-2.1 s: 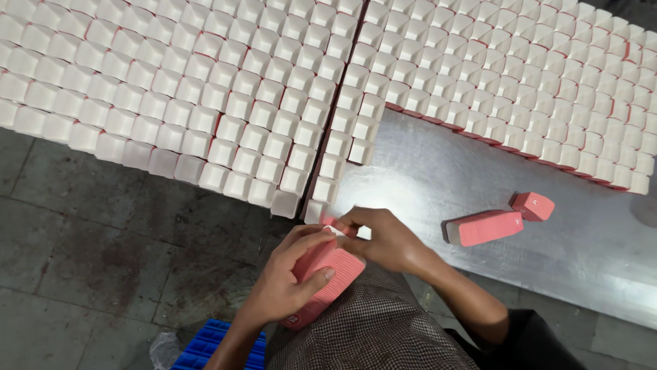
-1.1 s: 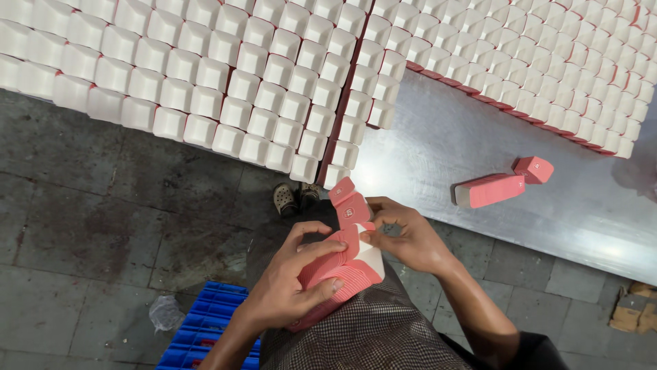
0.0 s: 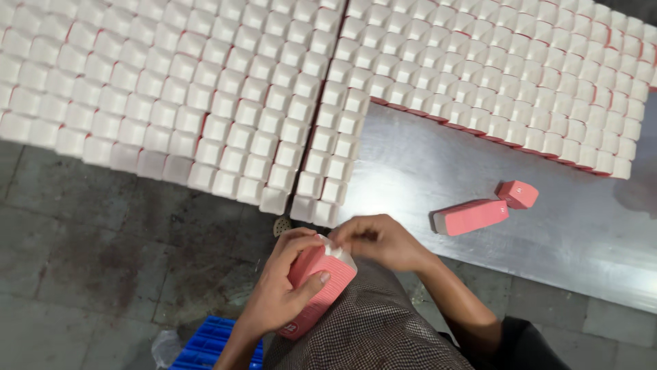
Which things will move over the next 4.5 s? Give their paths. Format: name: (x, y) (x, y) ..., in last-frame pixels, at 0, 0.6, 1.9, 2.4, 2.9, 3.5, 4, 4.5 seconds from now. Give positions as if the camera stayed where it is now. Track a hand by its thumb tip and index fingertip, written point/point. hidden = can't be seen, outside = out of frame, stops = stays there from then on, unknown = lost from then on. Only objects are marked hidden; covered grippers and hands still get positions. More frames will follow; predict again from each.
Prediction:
stack of nested pink paper cups: (320, 286) (377, 273) (409, 239) (393, 260) (388, 257) (392, 268) (391, 277) (388, 287)
bunch of pink and white paper cups: (333, 248) (401, 215) (395, 191) (399, 196) (375, 131) stops
left hand: (324, 275)/(318, 239) (379, 262)/(375, 234) (411, 245)/(405, 219) (395, 250)/(388, 223) (389, 251)/(379, 226) (396, 253)/(383, 232) (394, 266)/(386, 242) (392, 280)/(383, 257)
right hand: (345, 249)/(338, 244) (414, 206)/(409, 202) (405, 216)/(397, 203) (402, 201)/(393, 182) (366, 147)/(367, 139) (407, 233)/(398, 230) (411, 233)/(407, 232) (400, 230)/(398, 227)

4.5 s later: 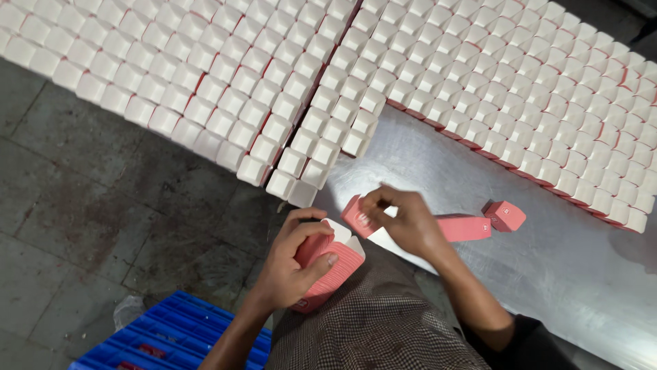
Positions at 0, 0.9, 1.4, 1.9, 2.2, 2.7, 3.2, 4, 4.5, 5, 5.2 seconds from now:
stack of nested pink paper cups: (328, 265) (325, 272) (301, 270) (303, 273) (305, 267) (318, 260) (335, 258) (341, 256) (334, 249) stops
bunch of pink and white paper cups: (362, 215) (336, 205) (355, 200) (335, 185) stops
bunch of pink and white paper cups: hidden hidden hidden hidden hidden (335, 227) (352, 226) (359, 200) (388, 141) (387, 131) (385, 133)
left hand: (335, 259)/(330, 233) (330, 272)/(324, 245) (304, 250)/(295, 231) (305, 249)/(297, 231) (308, 242)/(300, 224) (326, 239)/(318, 223) (340, 252)/(332, 228) (348, 258)/(337, 233) (341, 238)/(330, 219) (340, 233)/(331, 215) (336, 236)/(334, 211)
right hand: (357, 213)/(356, 211) (346, 241)/(350, 231) (355, 207)/(357, 192) (328, 199)/(333, 187) (324, 202)/(333, 188) (346, 223)/(342, 217) (355, 218)/(354, 215) (360, 226)/(355, 212) (384, 151)/(387, 142) (372, 146)/(379, 132) (364, 211)/(354, 205)

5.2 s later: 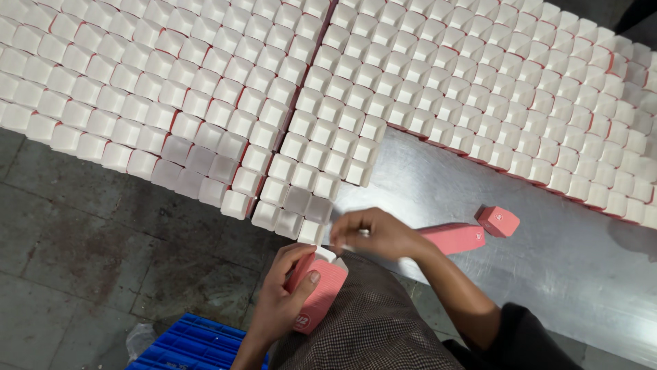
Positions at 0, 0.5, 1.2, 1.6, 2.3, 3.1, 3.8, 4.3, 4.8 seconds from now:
stack of nested pink paper cups: (317, 290) (319, 299) (320, 315) (321, 321) (321, 327) (314, 320) (324, 303) (332, 292) (337, 291)
bunch of pink and white paper cups: hidden (339, 260) (336, 241) (329, 254) (344, 261) (343, 220) (338, 216) stops
left hand: (316, 275)/(312, 250) (319, 291)/(316, 267) (322, 318)/(316, 290) (327, 328)/(322, 297) (328, 336)/(324, 305) (320, 313)/(312, 288) (331, 292)/(325, 270) (337, 282)/(333, 262) (342, 285)/(339, 259)
right hand: (344, 244)/(334, 238) (354, 252)/(349, 250) (353, 250)/(353, 239) (337, 288)/(340, 281) (345, 288)/(340, 271) (336, 234)/(341, 225) (344, 284)/(342, 281) (347, 258)/(348, 254) (352, 251)/(355, 249)

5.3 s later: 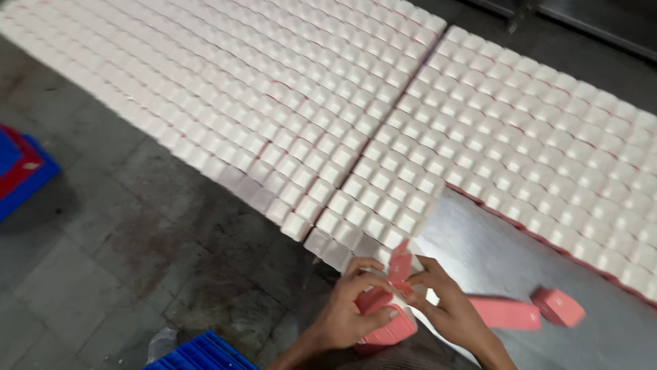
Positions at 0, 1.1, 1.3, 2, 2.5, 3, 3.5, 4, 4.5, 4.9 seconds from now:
stack of nested pink paper cups: (384, 320) (389, 321) (387, 321) (367, 348) outside outside outside outside (367, 314) (337, 297)
bunch of pink and white paper cups: (402, 267) (441, 216) stops
bunch of pink and white paper cups: hidden hidden hidden (381, 309) (368, 322) (340, 359) (405, 311) (410, 280) stops
left hand: (394, 317)/(389, 290) (391, 310)/(395, 291) (391, 309)/(393, 289) (368, 343)/(372, 320) outside/(338, 359) outside outside/(333, 369) (366, 355)/(364, 337) (361, 286)/(367, 283) (333, 265)/(329, 261)
right hand: (403, 298)/(402, 285) (430, 224)/(436, 218) (426, 239)/(433, 233) (386, 321)/(387, 308) (381, 327)/(391, 313) outside (405, 317)/(413, 307) (392, 283)/(401, 263) (409, 294)/(419, 285) (459, 311)/(477, 288)

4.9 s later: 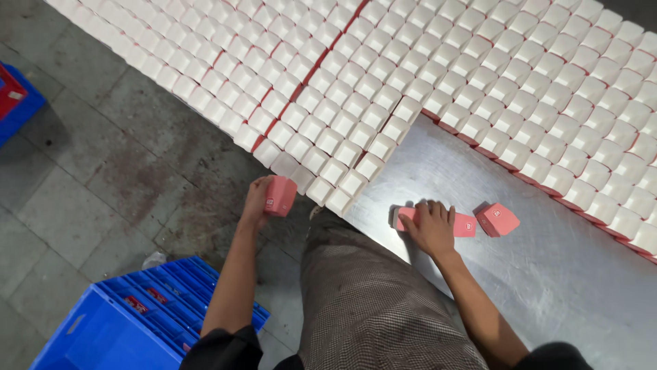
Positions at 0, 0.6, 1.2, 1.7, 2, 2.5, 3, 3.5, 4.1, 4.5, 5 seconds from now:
stack of nested pink paper cups: (279, 196) (275, 186) (282, 200) (278, 210) (311, 223) (356, 257) (365, 253) (368, 250) (373, 251) (359, 255) (346, 247)
long stack of nested pink paper cups: (435, 222) (439, 230) (440, 233) (442, 238) (475, 264) (498, 275) stops
bunch of pink and white paper cups: hidden hidden hidden hidden hidden hidden (382, 218) (388, 231) (405, 209) (395, 212) (420, 183)
left hand: (273, 164)/(274, 164) (270, 155)/(283, 154) (278, 171)/(294, 175) (273, 183)/(289, 184) (307, 195)/(315, 196) (364, 244)/(364, 230) (369, 247)/(368, 229) (374, 250)/(374, 218) (375, 255)/(373, 224) (362, 251)/(358, 227) (348, 220)/(354, 221)
right hand: (395, 212)/(417, 193) (402, 221)/(419, 203) (404, 224)/(422, 207) (402, 246)/(413, 214) (438, 274)/(447, 238) (375, 245)/(373, 233) (385, 231)/(387, 222) (393, 227)/(394, 228) (420, 210)/(426, 202) (397, 217)/(402, 209) (409, 193)/(419, 194)

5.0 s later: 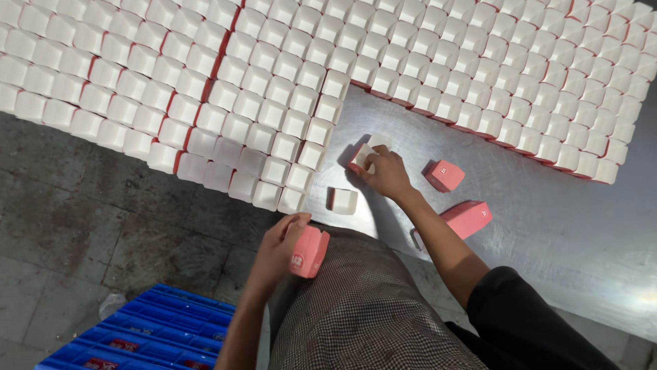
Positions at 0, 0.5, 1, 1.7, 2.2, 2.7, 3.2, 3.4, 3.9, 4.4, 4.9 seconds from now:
stack of nested pink paper cups: (308, 251) (317, 236) (329, 228) (293, 240) (293, 249) (291, 257) (279, 264) (275, 274) (273, 268) (264, 267) (268, 274)
bunch of pink and white paper cups: (365, 159) (368, 170) (362, 184) (347, 127) (348, 118) (342, 117) stops
bunch of pink and white paper cups: hidden hidden hidden hidden hidden hidden (312, 208) (295, 237) (287, 234) (291, 210) (282, 214)
left hand: (302, 223)/(309, 221) (323, 211)/(327, 218) (338, 201)/(343, 207) (280, 216)/(294, 216) (277, 226)/(292, 224) (295, 246)/(291, 227) (283, 257)/(277, 237) (284, 271)/(274, 242) (281, 272)/(268, 239) (276, 280)/(258, 244) (276, 292)/(266, 256)
right hand: (358, 172)/(368, 170) (359, 184)/(370, 182) (344, 203)/(362, 193) (340, 142)/(340, 131) (335, 130)/(341, 112) (305, 250)/(299, 240) (319, 227)/(310, 219) (294, 251)/(298, 243) (294, 237)/(298, 234) (307, 216)/(304, 202) (289, 254)/(297, 250)

